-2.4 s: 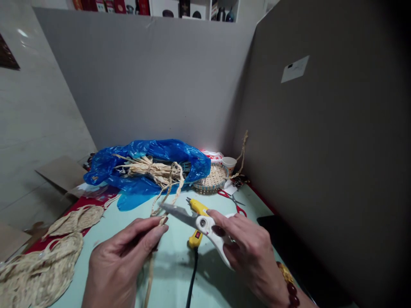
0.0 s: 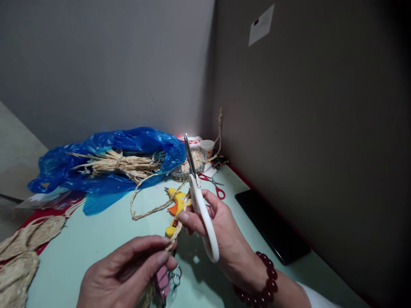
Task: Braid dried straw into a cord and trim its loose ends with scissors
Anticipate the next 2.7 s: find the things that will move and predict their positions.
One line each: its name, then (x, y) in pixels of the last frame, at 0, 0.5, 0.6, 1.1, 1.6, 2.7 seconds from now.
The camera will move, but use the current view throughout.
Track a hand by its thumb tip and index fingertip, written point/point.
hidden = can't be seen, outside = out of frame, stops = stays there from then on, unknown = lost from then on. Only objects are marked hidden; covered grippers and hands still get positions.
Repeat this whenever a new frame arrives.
white-handled scissors: (196, 190) (189, 195) (176, 213) (172, 220) (165, 226) (187, 206)
braided straw cord: (175, 235) (156, 220) (140, 218) (134, 205) (128, 206) (134, 216)
right hand: (178, 217)/(191, 201) (182, 219)/(187, 200) (195, 231)/(181, 214) (210, 225)/(178, 196) (190, 227)/(172, 203) (181, 223)/(177, 207)

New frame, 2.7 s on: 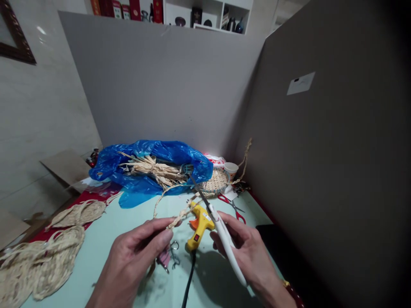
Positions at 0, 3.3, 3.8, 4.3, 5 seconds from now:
white-handled scissors: (216, 222) (258, 202) (246, 208) (234, 219) (198, 240)
braided straw cord: (179, 219) (215, 238) (212, 242) (207, 252) (178, 210)
right hand: (210, 237)/(206, 221) (234, 221)/(241, 218) (221, 241)/(228, 217) (214, 256)/(219, 223) (223, 266)/(210, 232)

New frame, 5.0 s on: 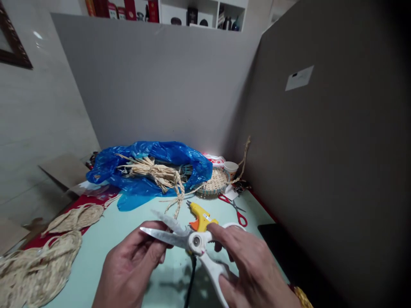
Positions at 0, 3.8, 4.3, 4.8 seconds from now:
white-handled scissors: (198, 243) (215, 220) (221, 216) (233, 213)
braided straw cord: (177, 212) (205, 250) (205, 250) (195, 238)
right hand: (225, 270)/(210, 234) (208, 264)/(217, 224) (207, 253)/(219, 220) (221, 240)/(230, 211)

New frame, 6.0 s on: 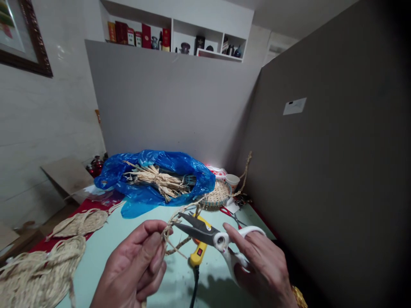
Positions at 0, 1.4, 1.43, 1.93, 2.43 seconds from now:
white-handled scissors: (221, 241) (222, 233) (224, 232) (222, 242) (217, 248)
braided straw cord: (173, 222) (181, 227) (181, 226) (171, 227) (177, 235)
left hand: (165, 226)/(168, 231) (179, 232)/(178, 227) (178, 232)/(177, 227) (167, 227)/(167, 234) (178, 236)/(175, 237)

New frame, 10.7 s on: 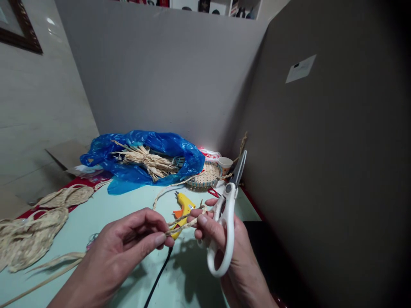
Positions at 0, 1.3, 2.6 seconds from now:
white-handled scissors: (229, 197) (225, 198) (183, 222)
braided straw cord: (182, 226) (168, 207) (146, 188)
left hand: (172, 229)/(166, 234) (155, 216)/(156, 227) (138, 203)/(138, 207)
right hand: (200, 211)/(209, 202) (199, 212)/(210, 197) (199, 249)/(182, 224)

